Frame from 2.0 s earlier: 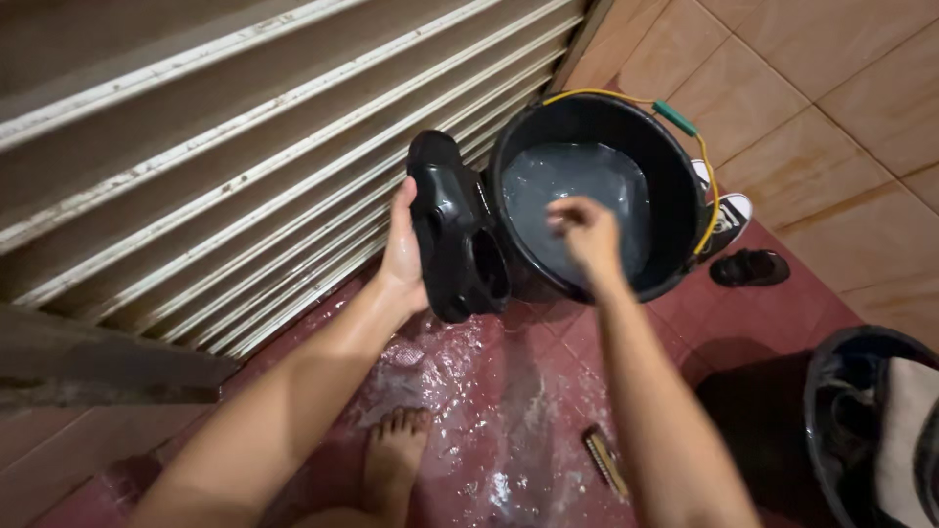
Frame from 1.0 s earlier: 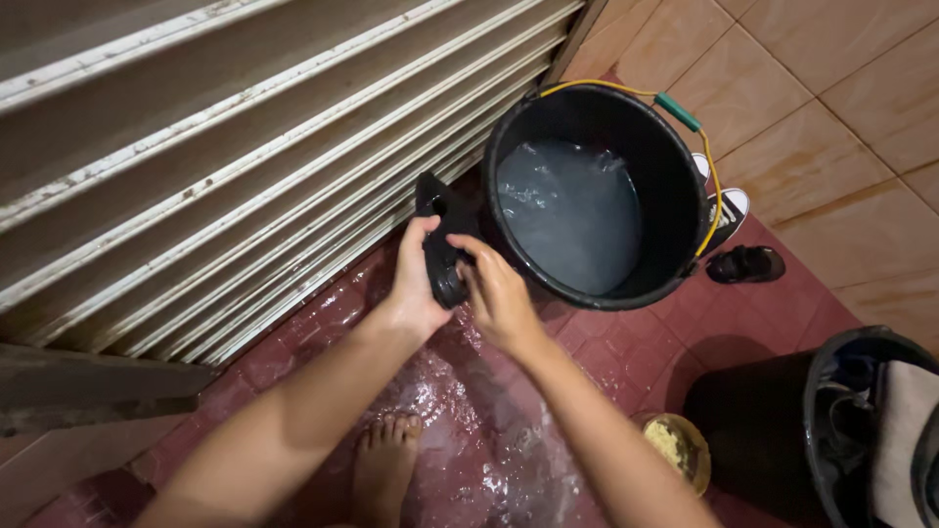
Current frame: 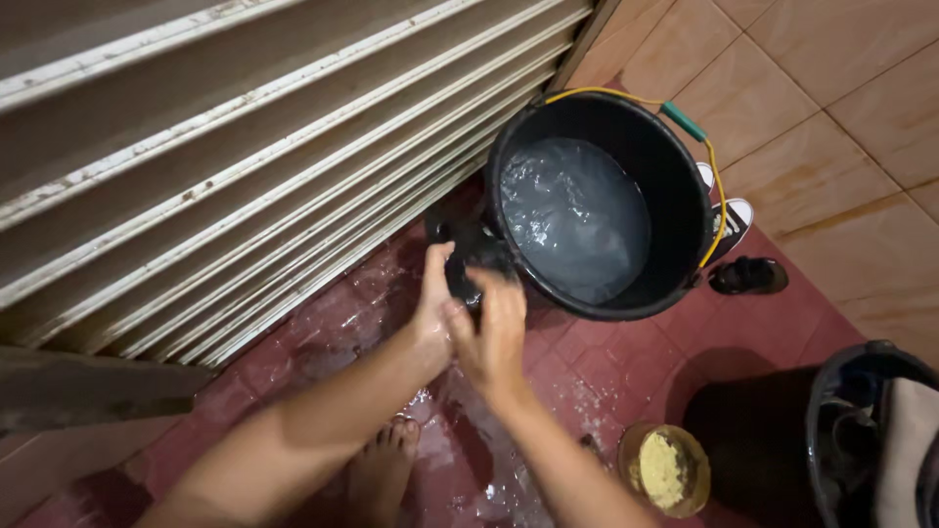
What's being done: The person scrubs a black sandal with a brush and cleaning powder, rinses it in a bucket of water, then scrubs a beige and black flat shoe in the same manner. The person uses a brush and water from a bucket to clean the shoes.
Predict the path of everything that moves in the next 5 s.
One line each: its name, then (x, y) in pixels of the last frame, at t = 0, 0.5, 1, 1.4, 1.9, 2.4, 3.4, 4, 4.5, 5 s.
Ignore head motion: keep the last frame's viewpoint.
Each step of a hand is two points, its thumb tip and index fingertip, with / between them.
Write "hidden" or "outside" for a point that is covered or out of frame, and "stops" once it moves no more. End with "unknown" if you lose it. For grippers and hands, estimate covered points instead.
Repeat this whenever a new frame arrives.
black sandal: (467, 255) (449, 245) (458, 258) (459, 297) (449, 280) (461, 261) (442, 254) (645, 296) (627, 368) (771, 323)
left hand: (443, 242)/(478, 256) (421, 239)/(460, 254) (432, 237)/(472, 265) (442, 265)/(471, 296) (431, 271)/(459, 278) (436, 273)/(470, 274) (406, 231)/(474, 238) (710, 270)/(724, 310) (695, 350)/(675, 344) (673, 347)/(656, 334)
right hand: (449, 298)/(469, 273) (587, 243)/(569, 242) (514, 197)/(513, 189) (498, 192)/(500, 206) (546, 215)/(523, 233) (445, 297)/(457, 247) (496, 230)/(485, 212) (737, 348)/(724, 344) (705, 368)/(702, 378) (828, 338)/(840, 337)

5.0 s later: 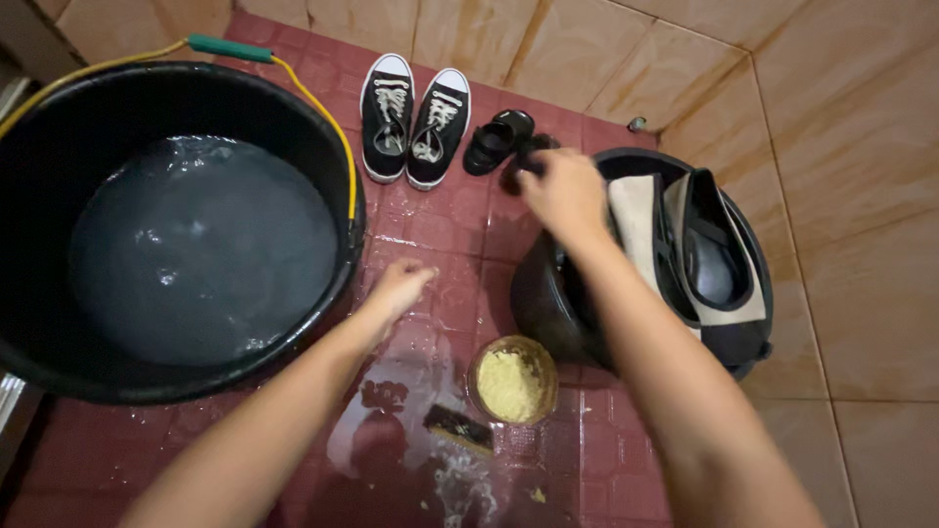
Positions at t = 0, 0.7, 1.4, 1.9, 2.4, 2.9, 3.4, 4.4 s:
beige flat shoe with black toe: (641, 242) (627, 260) (454, 380) (273, 395) (119, 441) (144, 427) (145, 416) (96, 386)
beige flat shoe with black toe: (719, 264) (706, 281) (418, 421) (343, 376) stops
left hand: (435, 270)/(423, 263) (475, 307)/(471, 297) (356, 477)/(368, 436) (174, 490)/(218, 419) outside outside/(63, 412) outside/(57, 405) outside
right hand: (526, 172)/(538, 159) (638, 346)/(673, 333) (444, 364)/(458, 392) (331, 216)/(318, 219) (123, 244)/(130, 283) (142, 270)/(141, 302) (218, 275)/(235, 290) (114, 309)/(115, 293)

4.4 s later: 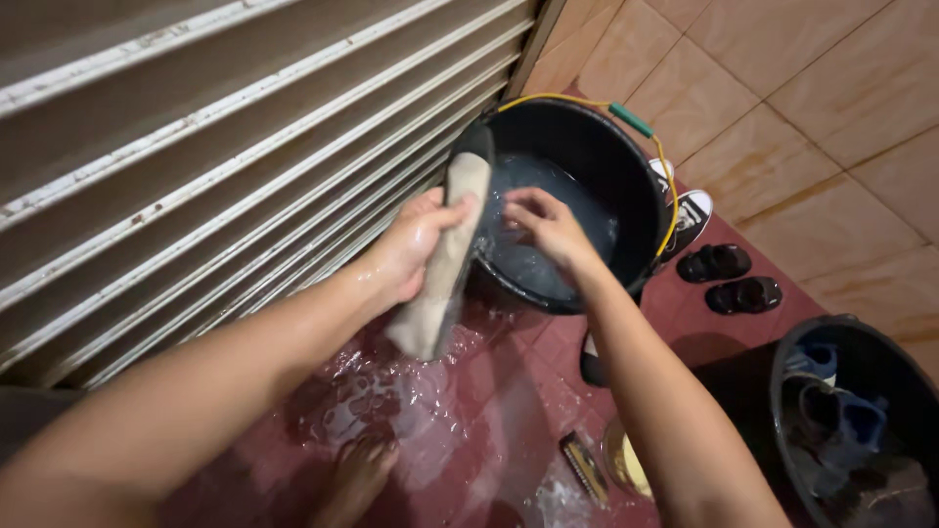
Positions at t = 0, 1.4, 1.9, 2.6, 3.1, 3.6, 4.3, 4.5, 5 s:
beige flat shoe with black toe: (448, 246) (518, 367) (445, 351) (535, 379) (544, 402) (489, 410) (495, 413) (504, 411) (500, 426)
wooden scrub brush: (584, 466) (584, 466) (584, 466) (584, 466) (584, 466) (584, 466) (601, 430) (607, 422) (607, 422)
left hand: (469, 199)/(481, 196) (579, 354)/(559, 380) (524, 325)/(519, 343) (554, 433)/(548, 429) (558, 449)/(548, 436) (520, 394)/(530, 415) (520, 387)/(541, 410) (518, 385)/(545, 408) (535, 408)/(546, 420)
right hand: (513, 211)/(508, 202) (659, 242)/(638, 231) (542, 227)/(526, 240) (672, 446)/(667, 433) (633, 452)/(631, 436) (560, 428)/(562, 416) (560, 437)/(562, 410) (536, 442)/(543, 409) (551, 466)/(558, 430)

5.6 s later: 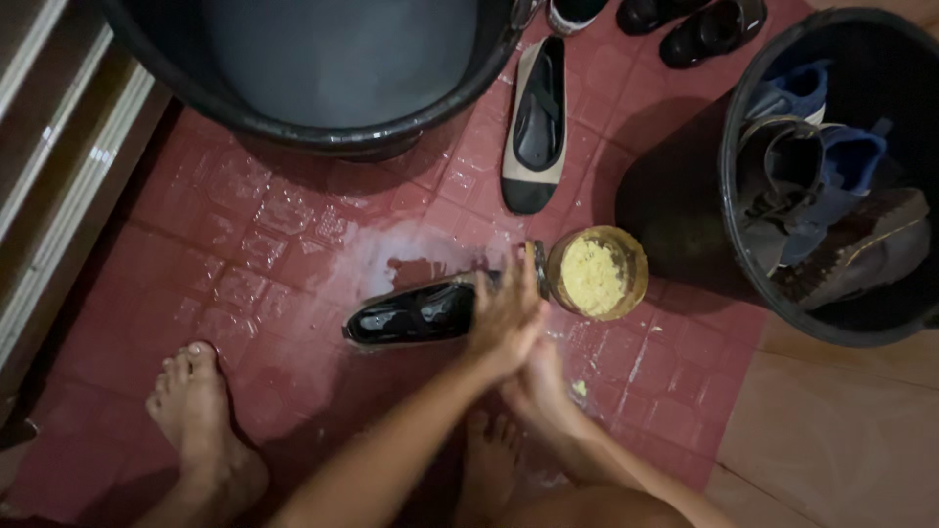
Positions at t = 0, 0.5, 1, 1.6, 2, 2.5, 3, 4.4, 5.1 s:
beige flat shoe with black toe: (430, 309) (443, 317) (450, 317) (453, 315) (456, 312) (466, 315) (466, 305) (468, 298) (471, 292)
wooden scrub brush: (534, 268) (534, 268) (534, 268) (530, 280) (511, 319) (498, 283) (500, 318) (509, 305) (504, 293)
left hand: (544, 302)/(523, 252) (462, 279)/(483, 291) (449, 275)/(497, 292) (466, 284)/(481, 290) (460, 272)/(490, 283) (449, 271)/(486, 265) (441, 264)/(487, 274) (447, 252)/(491, 261) (445, 253)/(490, 275)
right hand: (528, 310)/(497, 303) (477, 342)/(486, 296) (472, 340)/(473, 298) (517, 283)/(523, 246) (512, 322)/(518, 286) (482, 294)/(486, 265) (485, 316)/(492, 284) (492, 292)/(492, 264) (493, 289)/(492, 262)

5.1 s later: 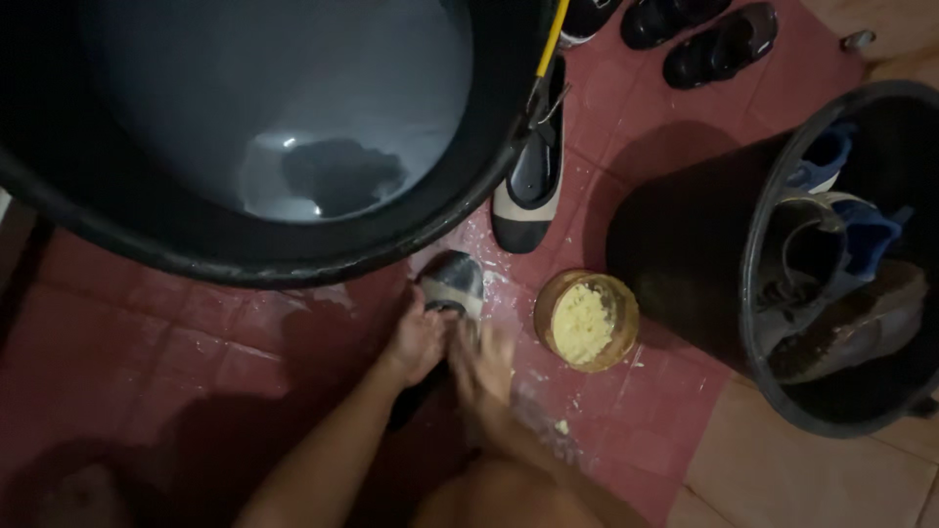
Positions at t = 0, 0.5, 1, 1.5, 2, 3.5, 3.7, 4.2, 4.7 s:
beige flat shoe with black toe: (436, 331) (433, 345) (414, 324) (415, 334) (447, 329) (458, 339) (461, 333) (461, 333) (469, 336)
wooden scrub brush: (469, 355) (497, 399) (477, 388) (520, 386) (537, 335) (441, 372) (518, 326) (491, 349) (528, 328)
left hand: (411, 288)/(458, 313) (439, 306)/(453, 317) (433, 291)/(426, 279) (431, 376)/(436, 348) (420, 385)/(405, 331) (441, 382)/(435, 351) (438, 385)/(433, 357) (442, 382)/(436, 351) (441, 382)/(434, 348)
right hand: (459, 341)/(461, 311) (491, 400)/(498, 374) (490, 374)/(486, 347) (550, 366)/(513, 349) (543, 349)/(546, 321) (446, 395)/(445, 353) (481, 353)/(482, 321) (473, 361)/(469, 325) (482, 362)/(481, 330)

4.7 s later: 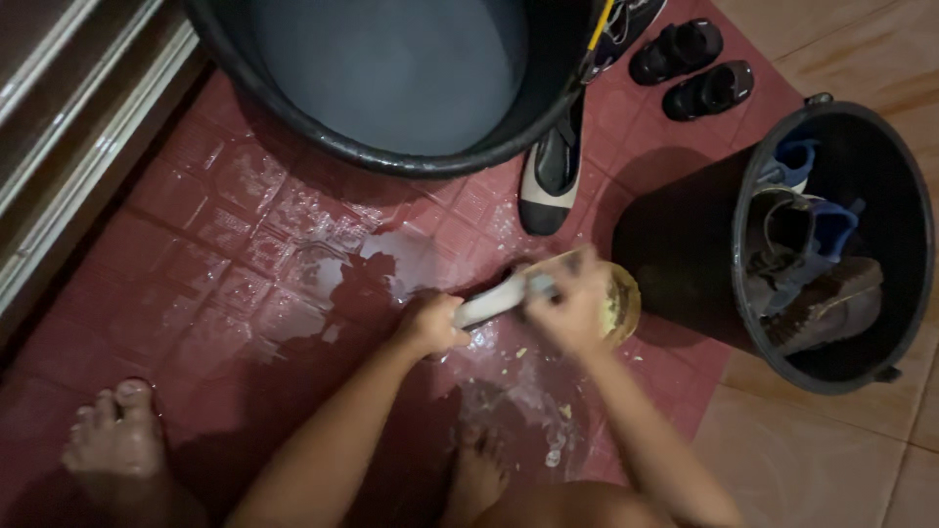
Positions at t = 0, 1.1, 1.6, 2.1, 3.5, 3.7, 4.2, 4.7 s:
beige flat shoe with black toe: (491, 301) (485, 307) (493, 304) (489, 311) (515, 268) (531, 282) (512, 299) (503, 333)
wooden scrub brush: (555, 276) (513, 307) (544, 276) (519, 296) (563, 299) (567, 297) (569, 306) (549, 312)
left hand: (467, 340)/(459, 311) (460, 345)/(455, 321) (460, 339)/(457, 311) (459, 338)/(462, 311) (483, 326)/(479, 310) (519, 349)/(521, 335) (535, 318)/(551, 286) (449, 312)/(431, 287)
right hand: (513, 307)/(513, 278) (503, 327)/(500, 297) (521, 303)/(519, 267) (508, 324)/(503, 284) (630, 318)/(555, 279) (570, 311)/(524, 290) (527, 354)/(515, 306) (534, 358)/(524, 289)

